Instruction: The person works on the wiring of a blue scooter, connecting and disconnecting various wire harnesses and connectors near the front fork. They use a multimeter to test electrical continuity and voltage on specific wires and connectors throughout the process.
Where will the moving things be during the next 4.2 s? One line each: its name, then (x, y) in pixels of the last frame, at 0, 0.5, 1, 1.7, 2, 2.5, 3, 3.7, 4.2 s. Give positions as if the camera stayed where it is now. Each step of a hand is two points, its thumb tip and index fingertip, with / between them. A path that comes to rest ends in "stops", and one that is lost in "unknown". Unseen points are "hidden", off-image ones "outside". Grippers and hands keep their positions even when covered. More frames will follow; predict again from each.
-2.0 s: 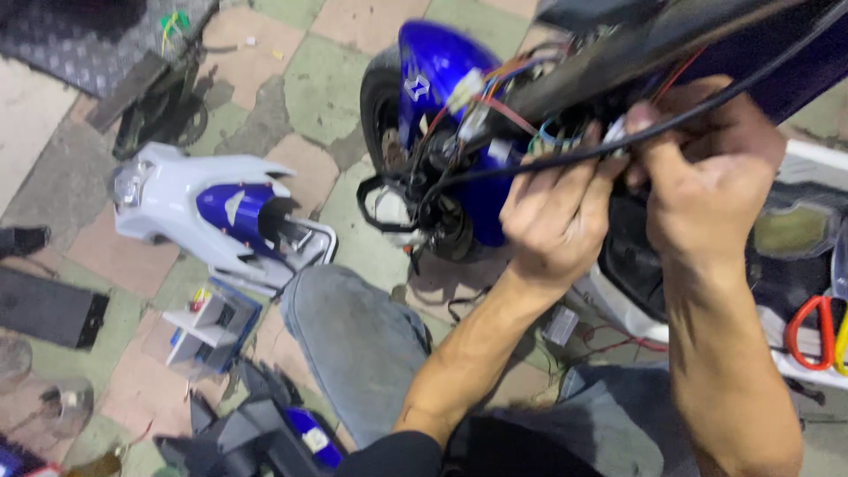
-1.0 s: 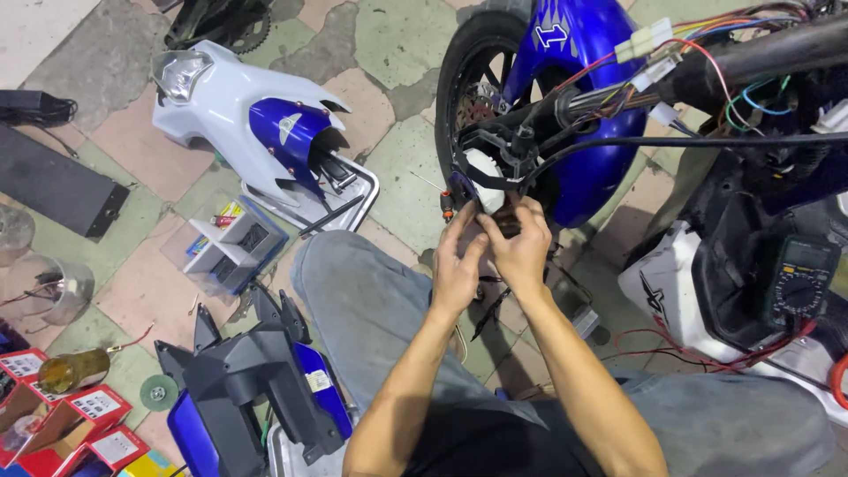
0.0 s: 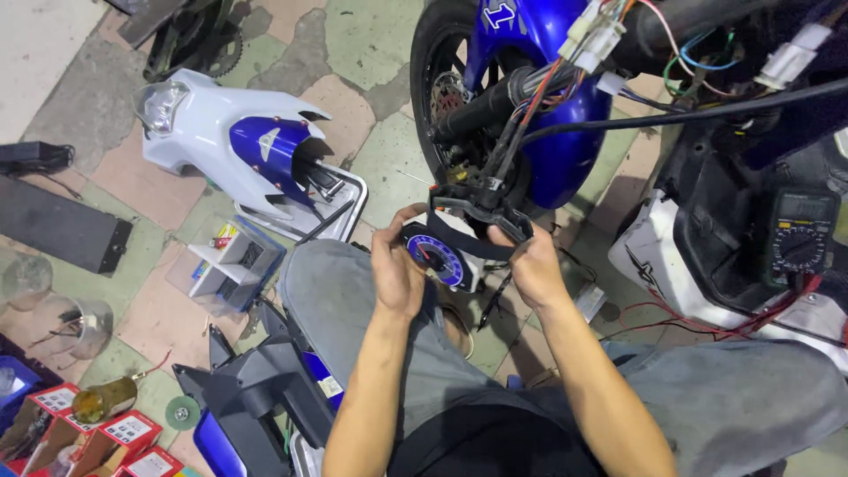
speedometer gauge with blue dial: (440, 256) (474, 204) hidden hidden hidden hidden hidden hidden hidden
black gauge housing with ignition switch: (480, 223) (514, 229) (572, 240) (599, 206) (647, 225) (639, 220) (635, 206) stops
bunch of keys with black fob: hidden (524, 275) (566, 286) (609, 294) (608, 314) (610, 307) (609, 273) (620, 284) (607, 281)
left hand: (397, 221)/(424, 203) (425, 184)/(435, 181) (544, 212)/(545, 195) (601, 226)/(588, 231) (614, 239)/(563, 245) (599, 234)/(568, 244) (598, 228)/(576, 233) (594, 220)/(560, 234) (596, 220)/(552, 233)
right hand: (490, 228)/(487, 220) (529, 253)/(529, 240) (556, 285)/(581, 236) (633, 302)/(604, 269) (626, 289)/(602, 261) (615, 277)/(592, 262) (632, 263)/(620, 295) (602, 269)/(603, 286) (620, 266)/(601, 250)

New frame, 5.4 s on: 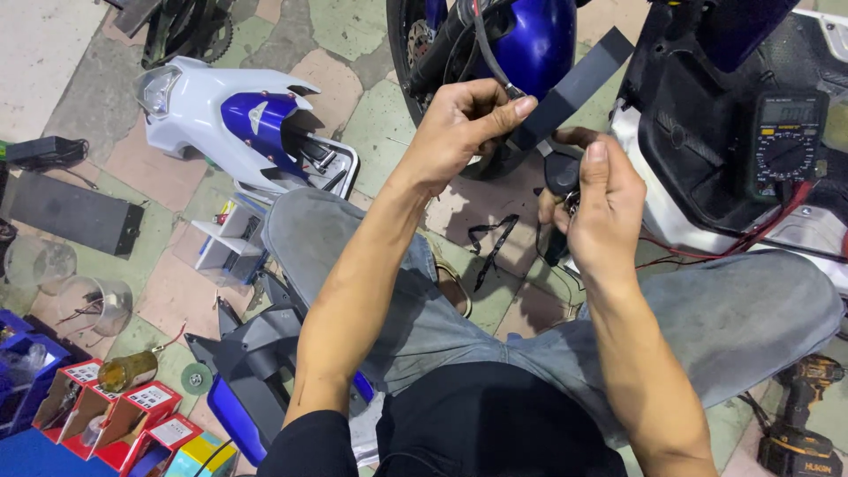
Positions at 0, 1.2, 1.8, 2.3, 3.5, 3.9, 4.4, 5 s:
speedometer gauge with blue dial: hidden (432, 164) (431, 155) (431, 154) (430, 155) (432, 153) (414, 155) (408, 140)
black gauge housing with ignition switch: (570, 90) (559, 89) (495, 86) (495, 86) (495, 86) (495, 86) (492, 84) (505, 113)
left hand: (530, 104)/(499, 126) (411, 108)/(448, 152) (412, 103)/(451, 146) (411, 108)/(447, 131) (410, 107)/(448, 136) (408, 109)/(446, 134) (392, 102)/(430, 138) (377, 93)/(423, 122)
right hand: (595, 141)/(558, 142) (528, 170)/(533, 141) (599, 110)/(600, 87) (764, 10)/outside (762, 18)/(714, 2) (737, 29)/(706, 1) (487, 162)/(490, 131) (483, 154)/(488, 145)

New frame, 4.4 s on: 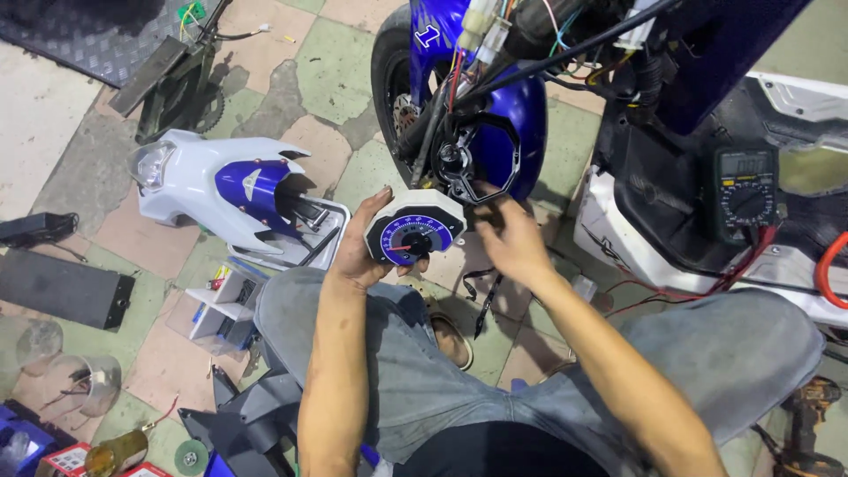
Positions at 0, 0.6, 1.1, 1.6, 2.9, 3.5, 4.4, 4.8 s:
speedometer gauge with blue dial: (415, 232) (405, 219) (426, 212) (428, 193) stops
black gauge housing with ignition switch: (480, 156) (494, 181) (513, 182) (514, 197) (527, 203) (525, 207) (552, 214) (534, 189)
bunch of keys with black fob: hidden hidden (519, 248) (520, 268) (526, 261) (527, 262) (539, 289) (525, 257)
left hand: (392, 186)/(429, 215) (377, 177)/(421, 199) (410, 181)/(412, 194) (462, 208)/(459, 184) (516, 225)/(501, 194) (510, 226)/(501, 193) (537, 249)/(515, 193) (529, 226)/(494, 175)
right hand: (480, 225)/(481, 197) (476, 219)/(480, 209) (524, 237)/(514, 250) (521, 255)/(501, 267) (518, 258)/(521, 278) (511, 260)/(515, 272) (546, 278)/(544, 304) (527, 256)/(516, 244)

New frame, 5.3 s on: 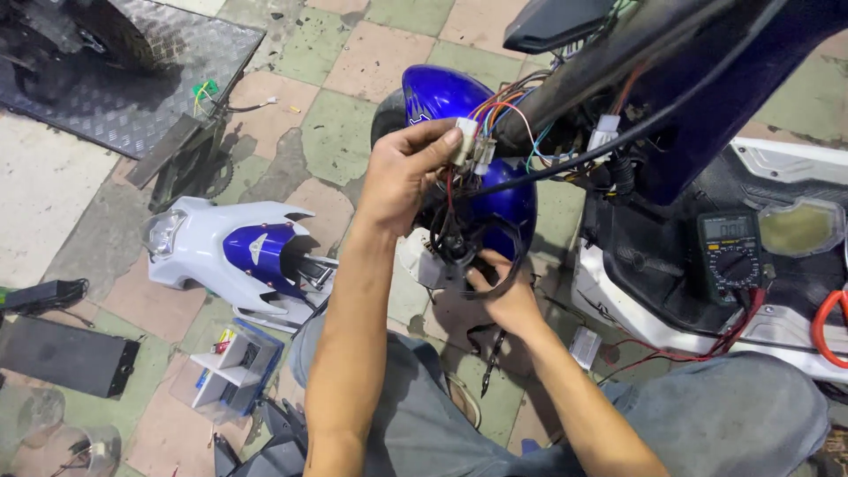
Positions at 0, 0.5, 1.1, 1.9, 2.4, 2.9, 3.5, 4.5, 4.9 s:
red test probe: hidden hidden hidden (767, 314) (815, 330) (582, 342) (640, 359) (631, 330) (762, 304)
black test probe: hidden hidden (571, 298) hidden hidden hidden hidden (605, 363) (531, 379)
left hand: (465, 132)/(464, 123) (456, 133)/(467, 115) (458, 142)/(473, 121) (671, 334)/(673, 324) (715, 352)/(712, 332) (596, 362)/(598, 372) (648, 368)/(644, 348) (621, 364)/(628, 329) (519, 403)/(525, 408)
right hand: (472, 270)/(479, 253) (511, 299)/(528, 284) (578, 314)/(571, 296) (768, 318)/(780, 325) (811, 341)/(804, 330) (698, 367)/(714, 367) (674, 352)/(667, 353) (613, 341)/(604, 335) (802, 294)/(774, 293)

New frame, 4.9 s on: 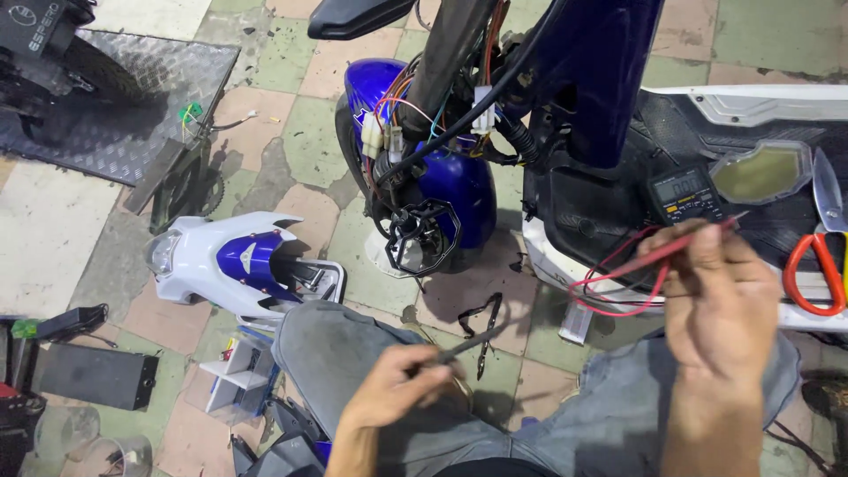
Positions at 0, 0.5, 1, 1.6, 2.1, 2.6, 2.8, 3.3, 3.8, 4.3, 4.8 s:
red test probe: (669, 248) (620, 294) (628, 362) (539, 99) (549, 90) (547, 93) (548, 94) (528, 165) (523, 156) (578, 189) (740, 210)
black test probe: (464, 347) (524, 327) (474, 296) (457, 181) (475, 181) (489, 157) (491, 152) (502, 152) (512, 141) stops
white connector with red and yellow wires: (484, 109) (484, 109) (484, 109) (484, 102) (503, 116) (499, 111) (503, 107) (507, 108) (517, 101) (512, 103) (509, 102)
left hand: (449, 371)/(461, 376) (532, 310)/(562, 321) (465, 332)/(472, 297) (447, 210)/(449, 181) (476, 199)/(468, 173) (497, 176)/(463, 116) (496, 169)/(490, 89) (506, 164)/(491, 81) (518, 155)/(502, 72) (522, 151)/(499, 72) (521, 149)/(500, 72)
right hand: (702, 233)/(681, 236) (630, 291)/(610, 287) (629, 354)/(601, 332) (489, 102)/(500, 114) (508, 110)/(525, 113) (503, 110)/(520, 119) (526, 105)/(526, 128) (523, 189)/(525, 129) (519, 175)/(523, 127) (583, 204)/(566, 179) (686, 236)/(723, 191)

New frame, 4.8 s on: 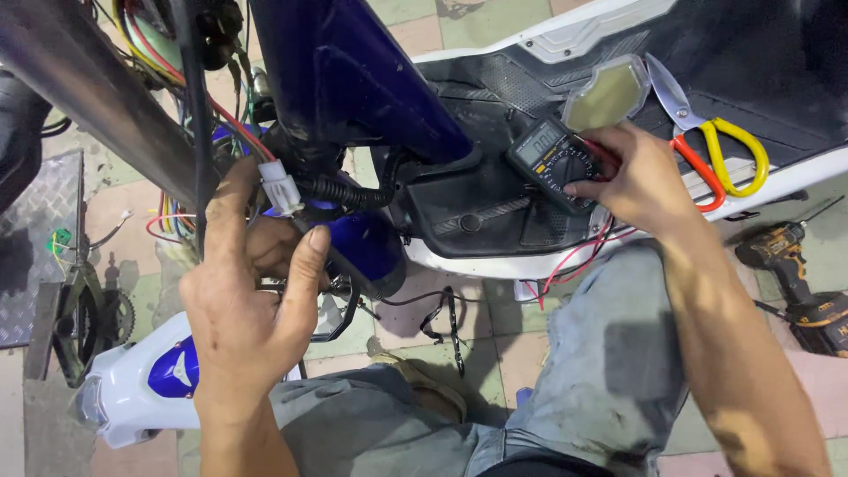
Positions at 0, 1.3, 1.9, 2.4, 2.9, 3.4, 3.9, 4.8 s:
red test probe: (600, 152) (583, 157) (439, 237) (347, 203) (340, 177) (353, 216) (339, 213) (340, 209)
black test probe: (302, 225) (304, 230) (297, 234) (287, 237) (283, 235) (286, 213) (296, 212) hidden
white connector with red and yellow wires: (280, 187) (286, 181) (291, 179) (300, 177) (316, 172) (321, 165) (322, 162) (315, 158)
left hand: (318, 231)/(250, 162) (322, 232)/(251, 163) (311, 240)/(245, 160) (298, 255)/(260, 166) (295, 245)/(264, 171) (298, 223)/(274, 146) (302, 217)/(277, 153) (287, 179)/(290, 163)
right hand: (565, 195)/(579, 138) (549, 185)/(570, 153) (428, 258)/(418, 213) (319, 226)/(322, 215) (317, 200)/(328, 202) (358, 232)/(340, 178) (341, 231)/(340, 159) (343, 226)/(337, 174)

